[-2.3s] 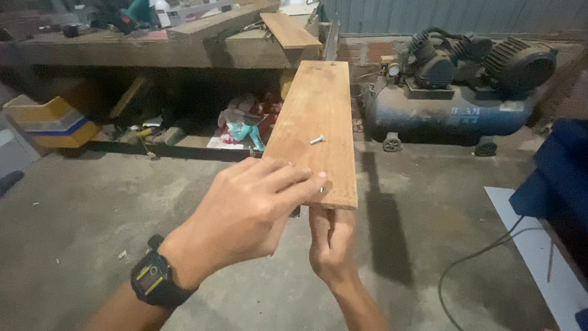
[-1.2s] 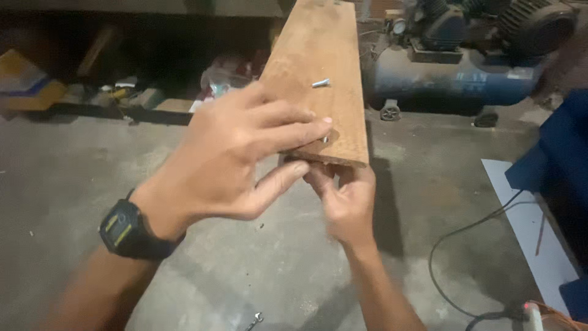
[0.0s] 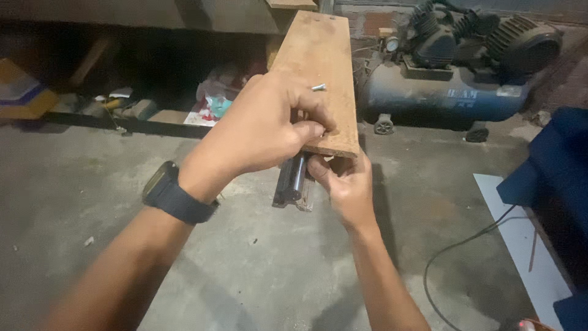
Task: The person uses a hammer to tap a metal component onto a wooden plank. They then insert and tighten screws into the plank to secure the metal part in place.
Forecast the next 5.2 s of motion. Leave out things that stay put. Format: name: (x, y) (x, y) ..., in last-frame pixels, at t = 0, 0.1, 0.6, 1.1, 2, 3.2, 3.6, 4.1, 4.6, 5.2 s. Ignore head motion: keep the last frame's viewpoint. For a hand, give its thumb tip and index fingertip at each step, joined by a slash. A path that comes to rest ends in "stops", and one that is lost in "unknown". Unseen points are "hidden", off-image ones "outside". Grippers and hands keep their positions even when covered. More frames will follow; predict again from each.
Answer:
wooden plank: (317, 78) (317, 77) (321, 70) (323, 66) (319, 60) (302, 47) (304, 39) (304, 39) (284, 46) (275, 64)
silver hex bolt: (324, 134) hidden hidden hidden hidden (328, 118) stops
silver hex bolt: (319, 87) (319, 87) (319, 87) (319, 87) (319, 87) (319, 87) (320, 81) (301, 97) (285, 88) (306, 92)
left hand: (316, 129)/(327, 138) (324, 126)/(325, 137) (331, 123)/(315, 126) (323, 122)/(309, 117) (326, 113)/(317, 117) (291, 106)/(294, 113) (277, 94)/(293, 97) (310, 138)/(291, 106) (294, 132)/(286, 103) (295, 133)/(280, 94)
right hand: (312, 158)/(319, 148) (311, 155)/(318, 144) (310, 152)/(312, 142) (308, 151)/(316, 136) (307, 145)/(315, 139) (376, 105)/(379, 80) (321, 80)/(327, 78) (305, 91)/(312, 92) (298, 83)/(297, 83) (315, 90)/(313, 88)

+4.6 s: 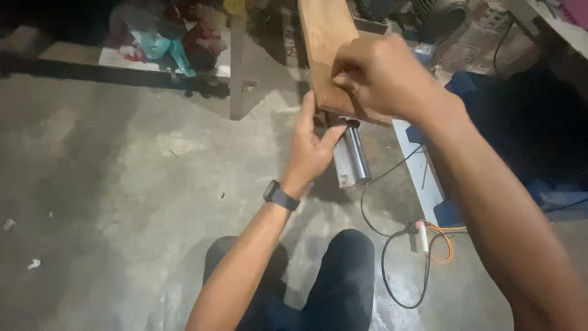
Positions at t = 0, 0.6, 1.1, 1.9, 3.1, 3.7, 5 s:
wooden plank: (335, 37) (328, 55) (320, 61) (314, 35) (353, 29) (362, 37) (360, 44)
silver hex bolt: (334, 80) (349, 83) (350, 82) hidden hidden hidden (333, 94)
left hand: (341, 121)/(327, 91) (344, 124)/(329, 86) (341, 126)/(327, 90) (328, 93)/(331, 82) (326, 110)/(328, 105) (347, 91)/(338, 97) (340, 94)/(328, 99)
right hand: (346, 76)/(344, 76) (356, 82)/(354, 79) (353, 84)/(358, 81) (341, 102)/(359, 103) (324, 107)/(342, 101) (368, 100)/(360, 80) (366, 106)/(355, 86)

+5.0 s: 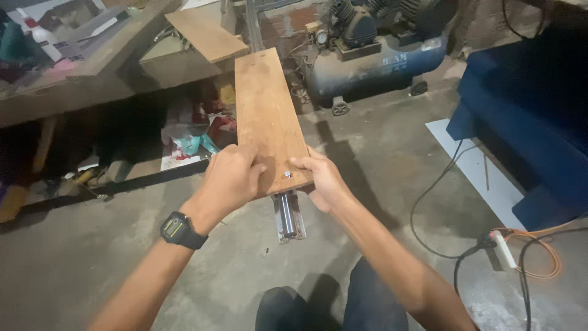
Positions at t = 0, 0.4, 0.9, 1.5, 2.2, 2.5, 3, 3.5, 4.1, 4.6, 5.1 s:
wooden plank: (268, 118) (268, 118) (264, 113) (261, 109) (239, 113) (245, 114) (246, 110) (252, 110) (255, 110) (241, 118) (238, 140)
left hand: (262, 162)/(254, 169) (261, 160)/(249, 153) (285, 182)/(241, 144) (289, 186)/(276, 161) (275, 182)/(266, 173) (278, 185)/(270, 174) (280, 182)/(270, 170) (280, 184)/(271, 167) (279, 183)/(270, 163) (281, 180)/(261, 155) (262, 186)/(251, 158)
right hand: (293, 161)/(292, 143) (295, 159)/(292, 144) (292, 145)/(291, 122) (272, 168)/(268, 156) (262, 154)/(274, 151) (272, 159)/(281, 155) (259, 153)/(261, 143) (242, 159)/(267, 121) (257, 156)/(257, 154) (265, 154)/(263, 148) (256, 154)/(263, 150)

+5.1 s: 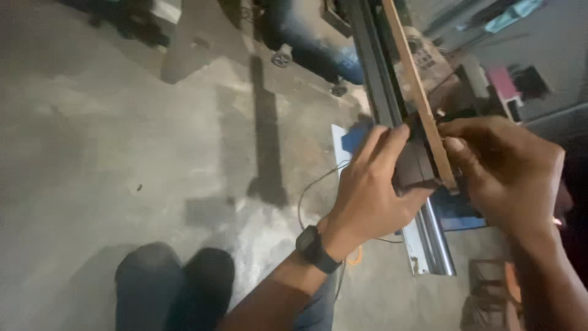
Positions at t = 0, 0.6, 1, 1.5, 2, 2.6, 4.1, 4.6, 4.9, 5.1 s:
wooden plank: (415, 87) (420, 58) (408, 84) (423, 57) (444, 63) (465, 86) (471, 65) (428, 66) (447, 52) (427, 43)
silver hex bolt: (441, 138) (449, 139) (435, 145) (438, 138) (434, 149) (463, 154) (451, 150) (466, 150) (515, 143) (485, 141)
left hand: (429, 189)/(410, 129) (433, 192)/(418, 142) (424, 191)/(406, 121) (431, 196)/(429, 133) (412, 196)/(389, 130) (430, 195)/(412, 135) (452, 148)/(415, 153) (389, 163)/(377, 167) (441, 160)/(437, 164) (425, 164)/(433, 167)
right hand: (445, 137)/(443, 135) (454, 144)/(448, 142) (440, 143)/(440, 149) (435, 145)/(436, 146) (440, 140)/(439, 144) (472, 146)/(465, 135) (456, 144)/(448, 141) (474, 149)/(460, 144) (520, 142)/(505, 134) (487, 151)/(489, 134)

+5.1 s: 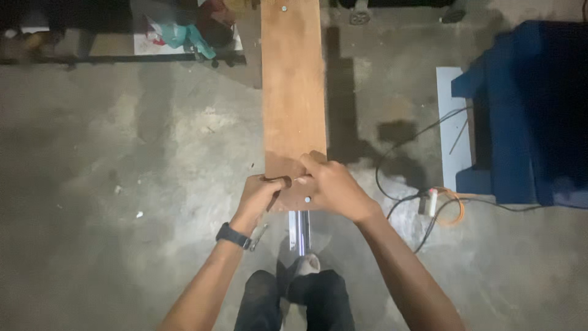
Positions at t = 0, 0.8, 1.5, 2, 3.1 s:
wooden plank: (294, 101) (291, 93) (298, 89) (295, 95) (297, 97)
silver hex bolt: (298, 180) (324, 179) (328, 186) (324, 184) (324, 183)
left hand: (285, 187)/(280, 192) (287, 174)/(284, 177) (286, 186)/(287, 180) (292, 179)/(288, 159) (298, 184)/(294, 172)
right hand: (305, 185)/(301, 176) (329, 177)/(327, 179) (325, 179)/(323, 181) (318, 172)/(318, 179) (321, 173)/(319, 179)

